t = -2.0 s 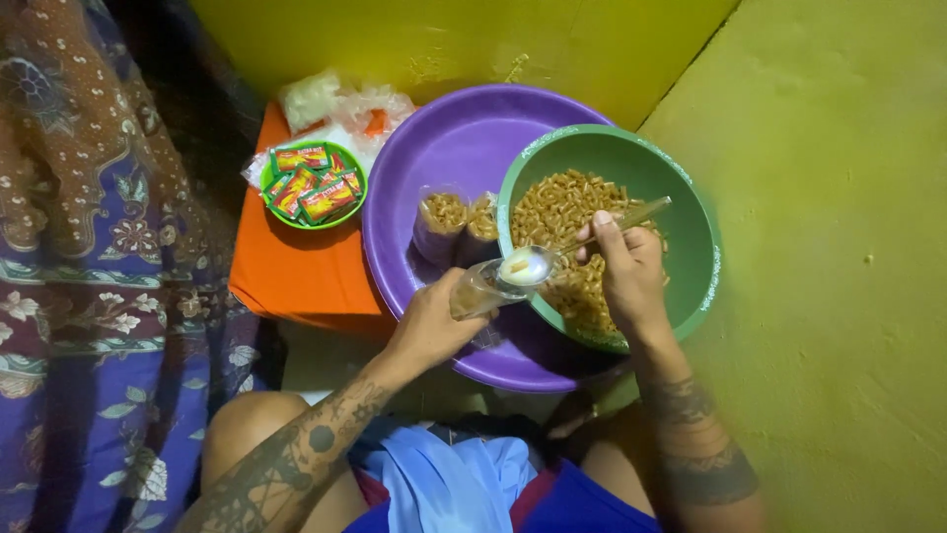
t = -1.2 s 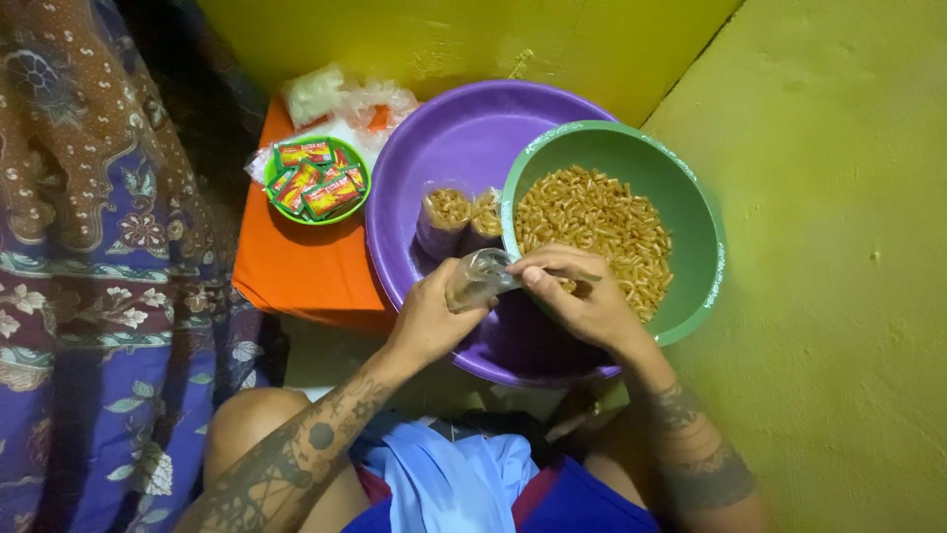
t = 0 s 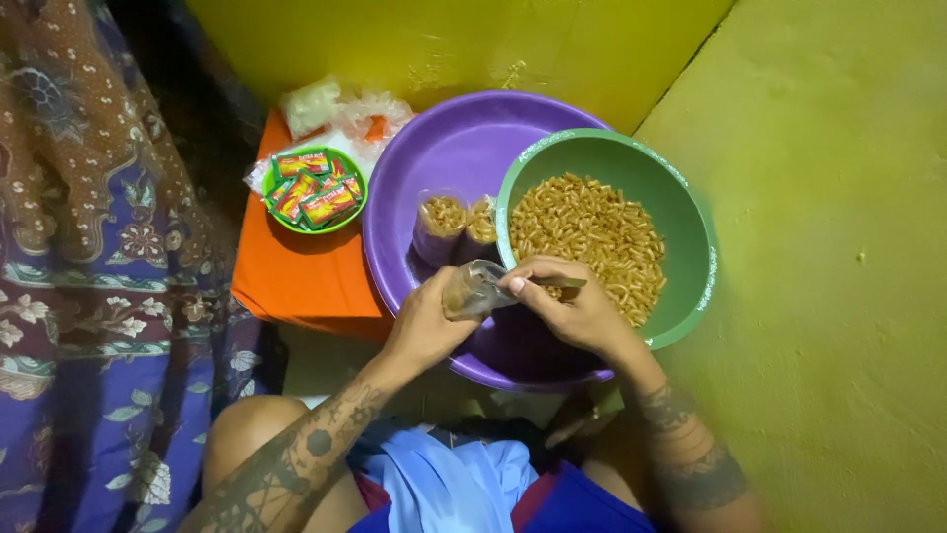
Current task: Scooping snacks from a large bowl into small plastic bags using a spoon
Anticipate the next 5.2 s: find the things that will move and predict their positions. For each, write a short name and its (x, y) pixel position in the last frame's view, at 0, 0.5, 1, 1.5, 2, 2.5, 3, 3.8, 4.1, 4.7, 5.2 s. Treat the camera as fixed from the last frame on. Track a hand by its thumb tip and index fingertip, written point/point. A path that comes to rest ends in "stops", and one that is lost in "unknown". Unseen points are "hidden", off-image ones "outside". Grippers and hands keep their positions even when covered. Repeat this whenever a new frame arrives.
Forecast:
metal spoon: (521, 283) (530, 264) (515, 265) (516, 267) (517, 268) (521, 267) (528, 262) (636, 213) (637, 227) (617, 237) (635, 221)
right hand: (511, 285)/(504, 290) (514, 264)/(510, 274) (507, 267)/(499, 270) (505, 269)/(499, 276) (507, 270)/(501, 278) (508, 265)/(502, 273) (517, 258)/(511, 267) (656, 201)/(635, 205) (657, 218)/(639, 221) (622, 224)/(603, 238) (656, 202)/(628, 219)

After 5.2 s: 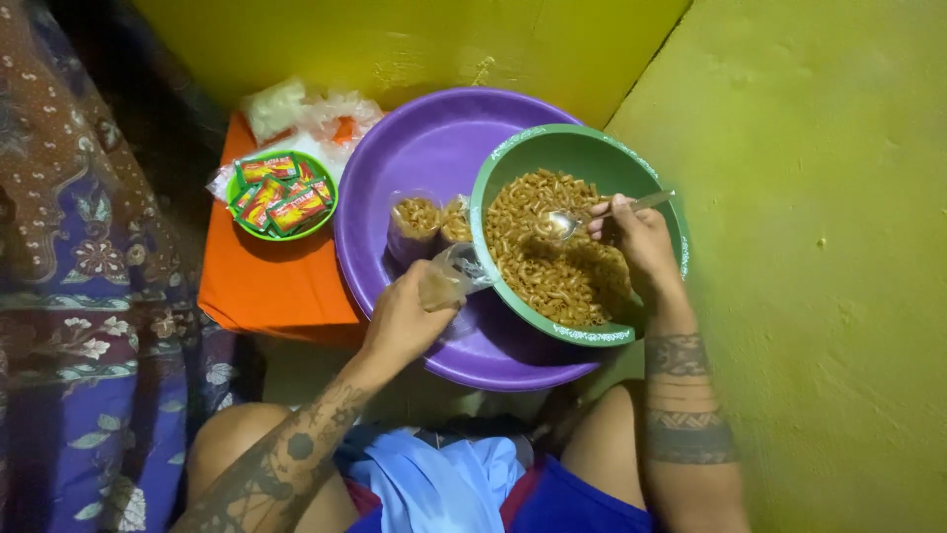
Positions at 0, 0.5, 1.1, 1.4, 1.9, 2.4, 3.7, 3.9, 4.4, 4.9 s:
metal spoon: (604, 212) (541, 227) (501, 257) (497, 267) (508, 255) (502, 261) (489, 276) (505, 265) (488, 276) (505, 265)
right hand: (623, 192)/(598, 209) (557, 203)/(535, 221) (500, 256)/(484, 261) (490, 264)/(474, 268) (505, 253)/(489, 259) (494, 264)/(478, 265) (474, 279)/(466, 280) (492, 264)/(480, 267) (471, 278)/(462, 282) (490, 269)/(482, 271)

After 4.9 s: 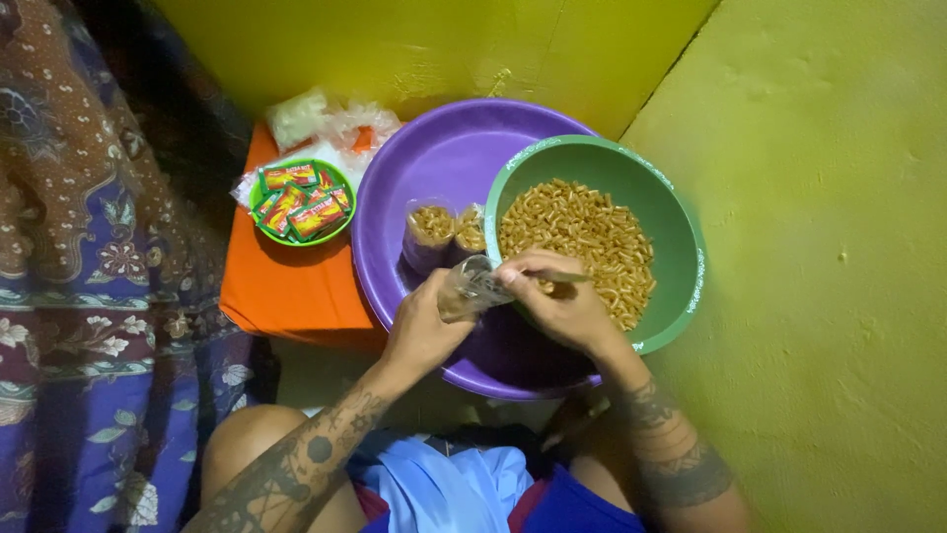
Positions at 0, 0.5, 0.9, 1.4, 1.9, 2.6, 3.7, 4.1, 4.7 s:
metal spoon: (521, 274) (524, 274) (501, 285) (526, 269) (527, 270) (516, 277) (602, 229) (605, 230) (607, 214)
clear plastic snack bag: (468, 289) (467, 287) (461, 294) (468, 290) (466, 288) (460, 290) (360, 245) (408, 263) (450, 282)
left hand: (472, 318)/(465, 285) (469, 316)/(459, 286) (468, 321)/(465, 282) (468, 317)/(462, 281) (468, 313)/(459, 280) (472, 316)/(460, 282) (411, 273)/(369, 237) (437, 285)/(406, 246) (465, 316)/(449, 281)
right hand: (505, 278)/(498, 280) (508, 275)/(498, 278) (483, 289)/(477, 291) (504, 269)/(495, 271) (508, 267)/(496, 271) (494, 272)/(479, 277) (606, 223)/(587, 241) (605, 222)/(586, 239) (612, 199)/(590, 220)

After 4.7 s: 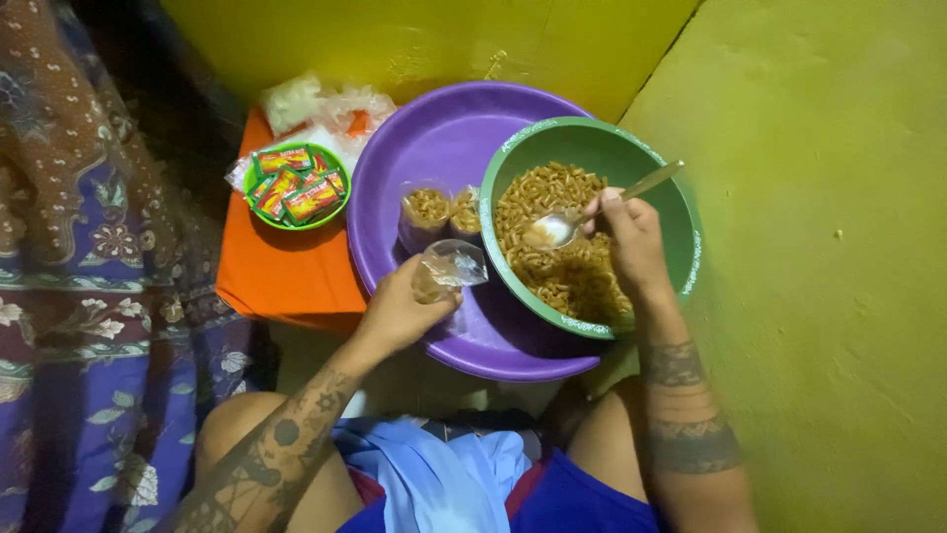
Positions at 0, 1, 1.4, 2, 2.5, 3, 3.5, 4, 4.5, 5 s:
metal spoon: (604, 204) (494, 278) (504, 278) (518, 274) (521, 274) (500, 280) (510, 270) (533, 263) (656, 206) (604, 218)
clear plastic snack bag: (445, 272) (456, 290) (454, 290) (454, 284) (455, 287) (449, 288) (466, 292) (462, 287) (387, 253) (390, 253)
left hand: (461, 307)/(445, 272) (461, 319)/(457, 270) (465, 318)/(460, 271) (468, 315)/(457, 266) (469, 317)/(458, 270) (463, 315)/(453, 268) (474, 330)/(472, 277) (464, 321)/(462, 275) (431, 277)/(399, 237) (448, 279)/(408, 249)
right hand: (609, 190)/(586, 211) (488, 274)/(476, 274) (490, 276)/(474, 282) (493, 266)/(479, 266) (490, 270)/(478, 267) (474, 279)/(462, 269) (485, 271)/(475, 269) (512, 254)/(500, 247) (648, 205)/(641, 202) (588, 232)/(585, 231)

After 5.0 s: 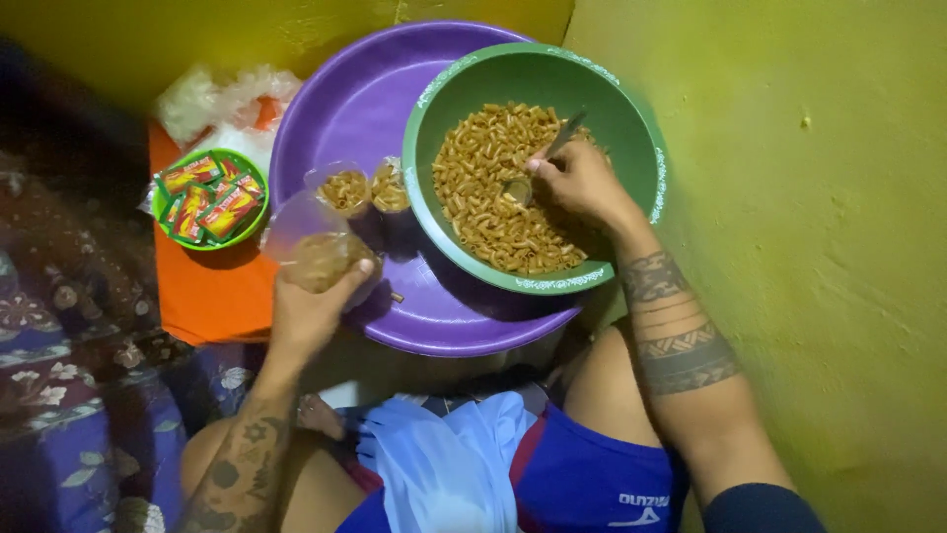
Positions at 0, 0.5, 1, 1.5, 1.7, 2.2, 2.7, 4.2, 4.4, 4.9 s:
metal spoon: (543, 157) (527, 155) (400, 261) (412, 265) (419, 266) (404, 270) (411, 263) (395, 255) (406, 259) (423, 251)
clear plastic snack bag: (317, 249) (402, 271) (395, 271) (394, 271) (393, 273) (379, 282) (391, 285) (388, 291) (391, 291) (380, 286)
left hand: (384, 263)/(340, 239) (431, 308)/(408, 266) (431, 305)/(410, 266) (410, 306)/(397, 264) (412, 305)/(394, 260) (400, 302)/(384, 254) (375, 292)/(372, 280) (372, 286)/(377, 285) (377, 287)/(380, 285) (398, 298)/(348, 229)
right hand: (529, 177)/(527, 176) (523, 153)/(514, 158) (392, 255)/(381, 253) (399, 268)/(386, 267) (399, 272)/(389, 272) (412, 272)/(404, 274) (412, 266)/(404, 262) (403, 274)/(393, 269) (420, 276)/(408, 273) (390, 262)/(382, 266)

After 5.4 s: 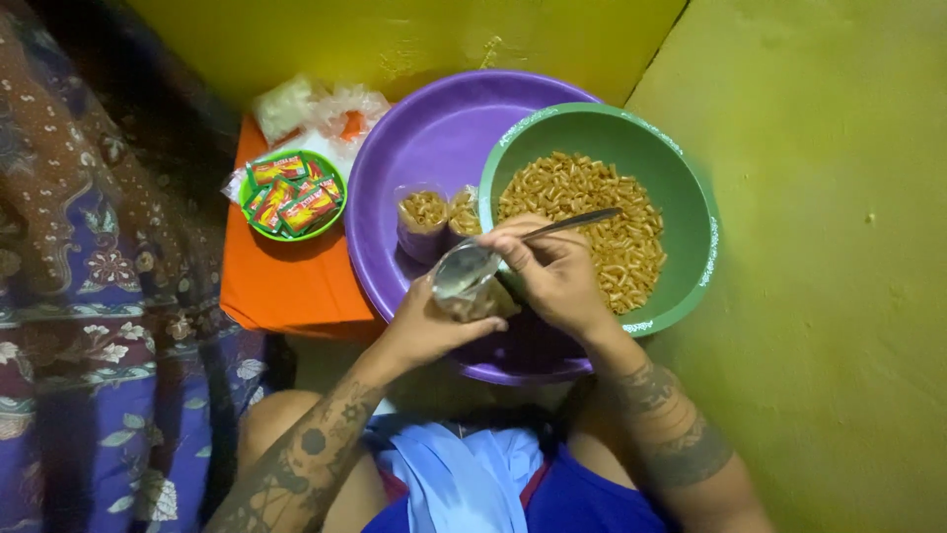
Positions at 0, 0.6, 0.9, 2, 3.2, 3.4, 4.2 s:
metal spoon: (525, 238) (630, 174) (610, 199) (599, 200) (488, 284) (486, 283) (515, 283)
clear plastic snack bag: (469, 286) (299, 225) (277, 202) (413, 265) (455, 281) stops
left hand: (500, 332)/(488, 275) (380, 257)/(340, 223) (357, 228)/(328, 213) (448, 302)/(429, 257) (470, 318)/(454, 284) (460, 321)/(455, 279) (462, 335)/(461, 284)
right hand: (494, 242)/(481, 244) (627, 165)/(618, 178) (626, 185)/(613, 183) (622, 190)/(614, 190) (476, 285)/(475, 287) (463, 284)/(452, 277) (469, 282)/(457, 269)

